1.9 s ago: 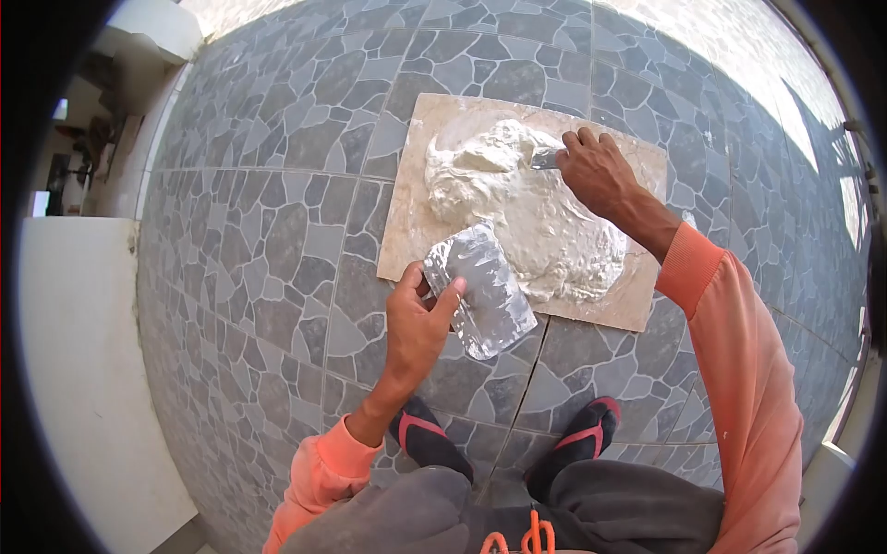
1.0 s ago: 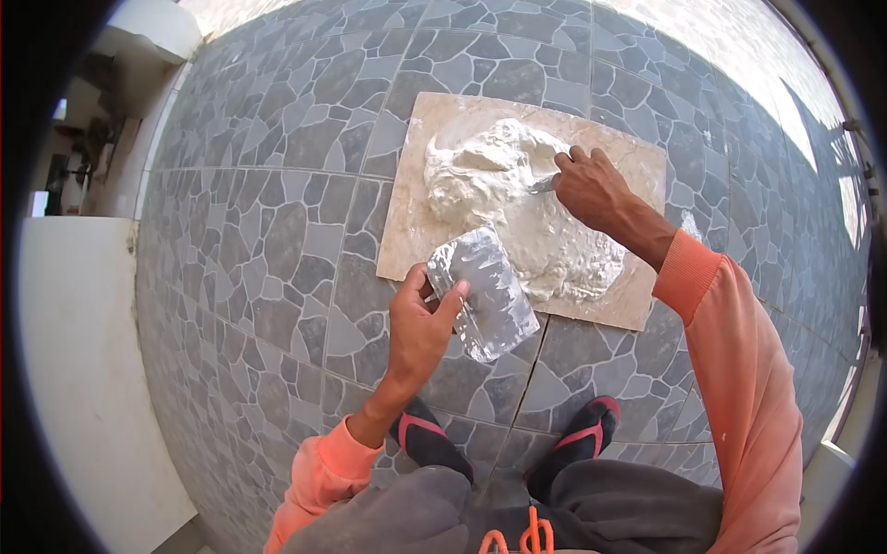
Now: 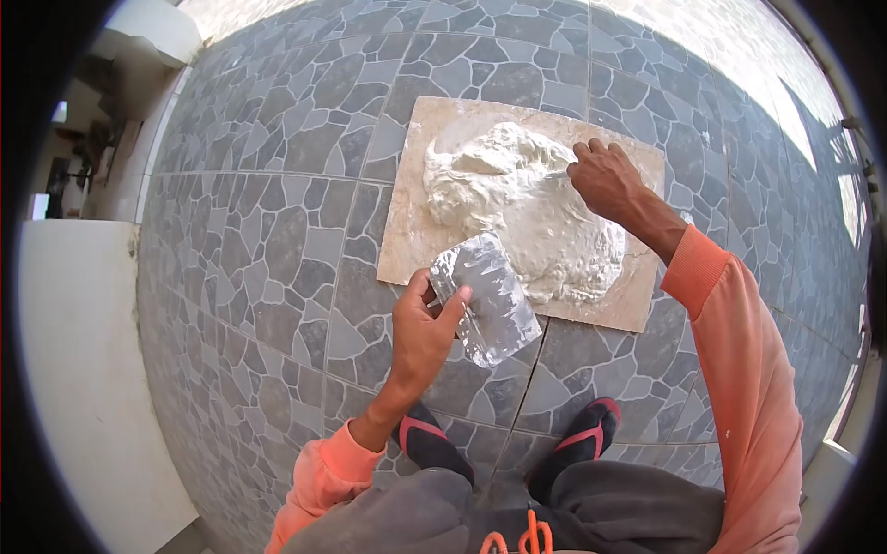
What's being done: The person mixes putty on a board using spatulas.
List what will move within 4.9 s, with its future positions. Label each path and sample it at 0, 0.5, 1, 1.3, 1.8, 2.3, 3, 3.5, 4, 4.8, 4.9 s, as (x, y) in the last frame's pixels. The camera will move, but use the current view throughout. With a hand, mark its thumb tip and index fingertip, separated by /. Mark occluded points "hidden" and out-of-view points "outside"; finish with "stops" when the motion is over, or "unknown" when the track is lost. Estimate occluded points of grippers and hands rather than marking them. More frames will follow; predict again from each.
putty-smeared wide metal scraper: (488, 299) (488, 299) (486, 300) (482, 296) (484, 298) (482, 297) (450, 208) (489, 182) (485, 192) (459, 152) (455, 151)
dark metal scraper: (568, 173) (558, 185) (552, 166) (552, 156) (546, 183) (550, 156) (541, 151) (551, 184) (554, 166) (572, 176) (573, 177)
left hand: (466, 292)/(460, 279) (467, 290)/(460, 278) (465, 290)/(457, 280) (459, 287)/(451, 271) (463, 289)/(456, 277) (461, 288)/(454, 277) (440, 193)/(429, 176) (486, 159)/(468, 136) (483, 160)/(468, 133) (446, 129)/(431, 108) (445, 130)/(426, 105)
right hand: (583, 181)/(589, 181) (578, 200)/(585, 198) (574, 179)/(580, 177) (577, 173)/(582, 174) (567, 193)/(569, 190) (573, 172)/(578, 170) (564, 166)/(571, 165) (580, 186)/(580, 182) (581, 175)/(578, 168) (594, 178)/(595, 174) (601, 179)/(602, 176)

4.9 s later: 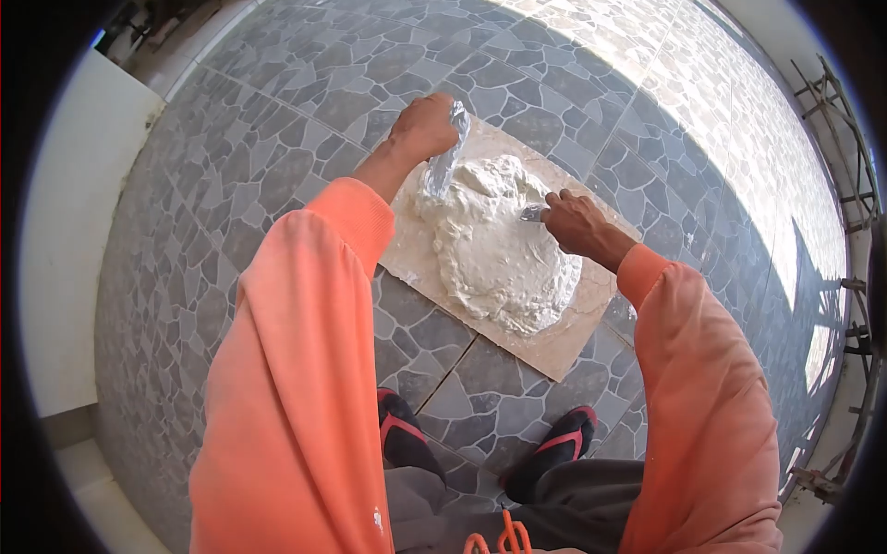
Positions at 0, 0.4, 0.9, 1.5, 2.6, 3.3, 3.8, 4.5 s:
putty-smeared wide metal scraper: (445, 151) (425, 165) (442, 165) (437, 167) (444, 165) stops
dark metal scraper: (534, 215) (537, 207) (536, 192) (541, 201) (539, 187) (532, 185) (518, 204) (520, 204)
left hand: (445, 129)/(440, 105) (420, 146)/(421, 127) (445, 147)/(439, 125) (438, 150)/(436, 124) (446, 147)/(442, 127) stops
right hand: (558, 224)/(559, 224) (566, 218)/(566, 218) (559, 207)/(560, 204) (565, 213)/(563, 211) (561, 202)/(561, 200) (550, 198)/(553, 198) (536, 216)/(539, 215) (539, 216)/(542, 216)

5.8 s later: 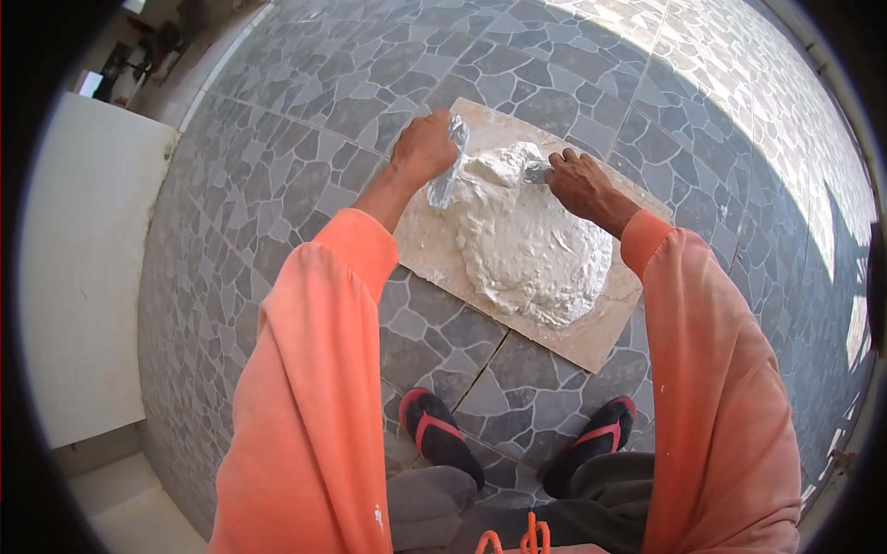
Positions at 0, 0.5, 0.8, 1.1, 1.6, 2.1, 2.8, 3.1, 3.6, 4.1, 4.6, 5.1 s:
dark metal scraper: (536, 172) (538, 174) (536, 176) (535, 175) (544, 157) (531, 196) (524, 210) (520, 200) (527, 207) (520, 184) (528, 196) (523, 170)
right hand: (555, 183)/(560, 181) (562, 177)/(565, 180) (558, 184)/(564, 183) (557, 185)/(560, 184) (557, 169)/(560, 168) (553, 204)/(558, 202) (547, 219)/(552, 218) (545, 201)/(550, 201) (550, 213)/(557, 214) (544, 190)/(548, 189) (552, 208)/(555, 207) (548, 180)/(551, 178)

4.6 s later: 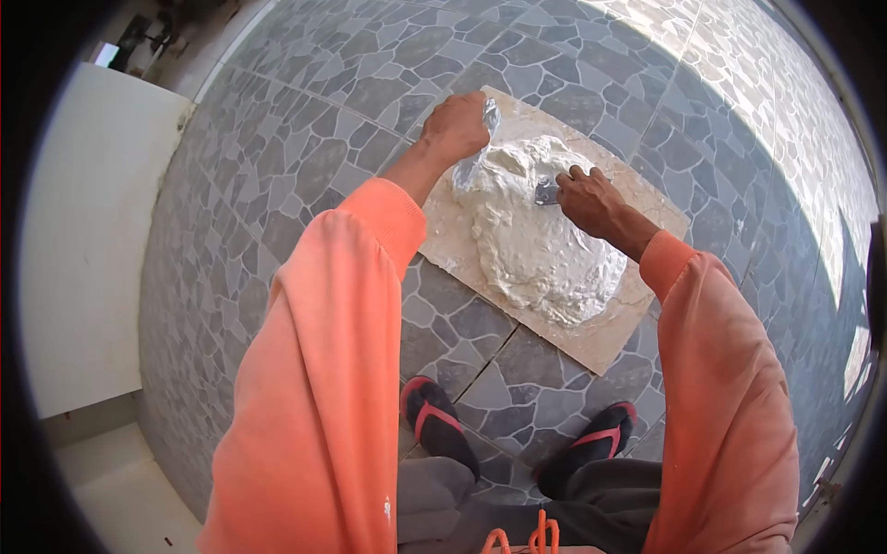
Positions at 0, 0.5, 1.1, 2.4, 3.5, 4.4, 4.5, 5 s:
putty-smeared wide metal scraper: (480, 148) (475, 149) (479, 149) (483, 148) (486, 149) (487, 147) (487, 150) (525, 170)
dark metal scraper: (547, 191) (546, 165) (549, 186) (546, 185) (550, 182) (552, 157) (549, 174) (606, 182)
left hand: (475, 125)/(477, 107) (467, 126)/(470, 112) (473, 128)/(476, 113) (477, 126)/(481, 111) (481, 129)/(484, 116) (484, 127)/(486, 112) (492, 127)/(489, 111) (524, 146)/(512, 132)
right hand: (571, 206)/(574, 205) (570, 177)/(573, 176) (573, 193)/(577, 191) (568, 198)/(572, 197) (573, 186)/(578, 187) (573, 168)/(575, 167) (574, 182)/(574, 183) (611, 174)/(609, 181)

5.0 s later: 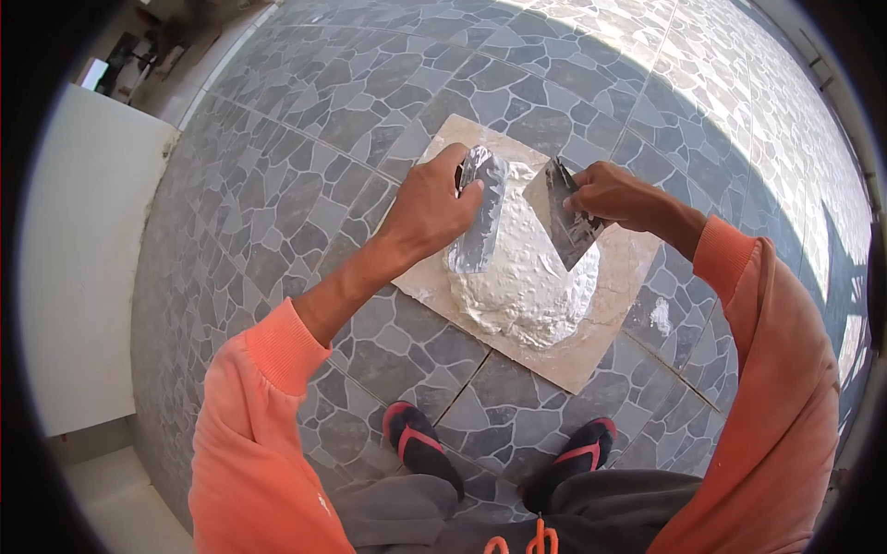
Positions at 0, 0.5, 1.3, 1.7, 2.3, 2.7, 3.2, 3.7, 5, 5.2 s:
putty-smeared wide metal scraper: (480, 209) (546, 196) (519, 204) (514, 244) (514, 245) (511, 207) (510, 223) (459, 221) (442, 206) (375, 212)
dark metal scraper: (565, 212) (568, 230) (596, 226) (613, 209) (570, 239) (562, 235) (547, 221) (563, 198) (559, 224) (537, 221)
left hand: (477, 186)/(466, 171) (546, 201)/(527, 175) (512, 211)/(501, 189) (483, 249)/(492, 241) (477, 253)/(490, 248) (492, 213)/(495, 191) (498, 225)/(503, 204) (461, 202)/(458, 185) (428, 196)/(432, 175) (359, 188)/(360, 168)
right hand: (569, 204)/(569, 210) (570, 215)/(559, 226) (617, 232)/(622, 237) (653, 210)/(650, 212) (620, 244)/(603, 240) (606, 236)/(589, 231) (583, 214)/(581, 210) (610, 210)/(591, 198) (598, 226)/(587, 224) (575, 229)/(558, 221)

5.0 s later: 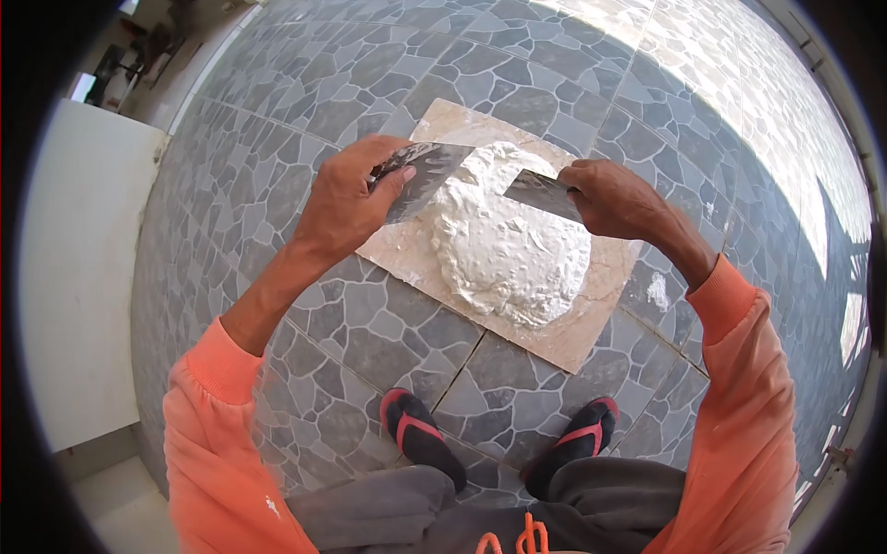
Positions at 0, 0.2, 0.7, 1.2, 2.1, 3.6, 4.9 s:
putty-smeared wide metal scraper: (421, 179) (353, 187) (357, 291) (375, 311) (413, 323) (429, 332) (432, 332)
dark metal scraper: (545, 195) (522, 194) (524, 176) (471, 205) (499, 211) (495, 221) (486, 226)
left hand: (407, 169)/(410, 148) (337, 163)/(338, 145) (334, 280)/(336, 270) (353, 303)/(354, 296) (392, 314)/(394, 305) (405, 323)/(405, 311) (408, 322)/(409, 312)
right hand: (585, 196)/(574, 194) (562, 200)/(544, 193) (536, 163)/(533, 162) (500, 203)/(499, 203) (504, 228)/(508, 223) (505, 236)/(506, 232) (494, 241)/(493, 236)

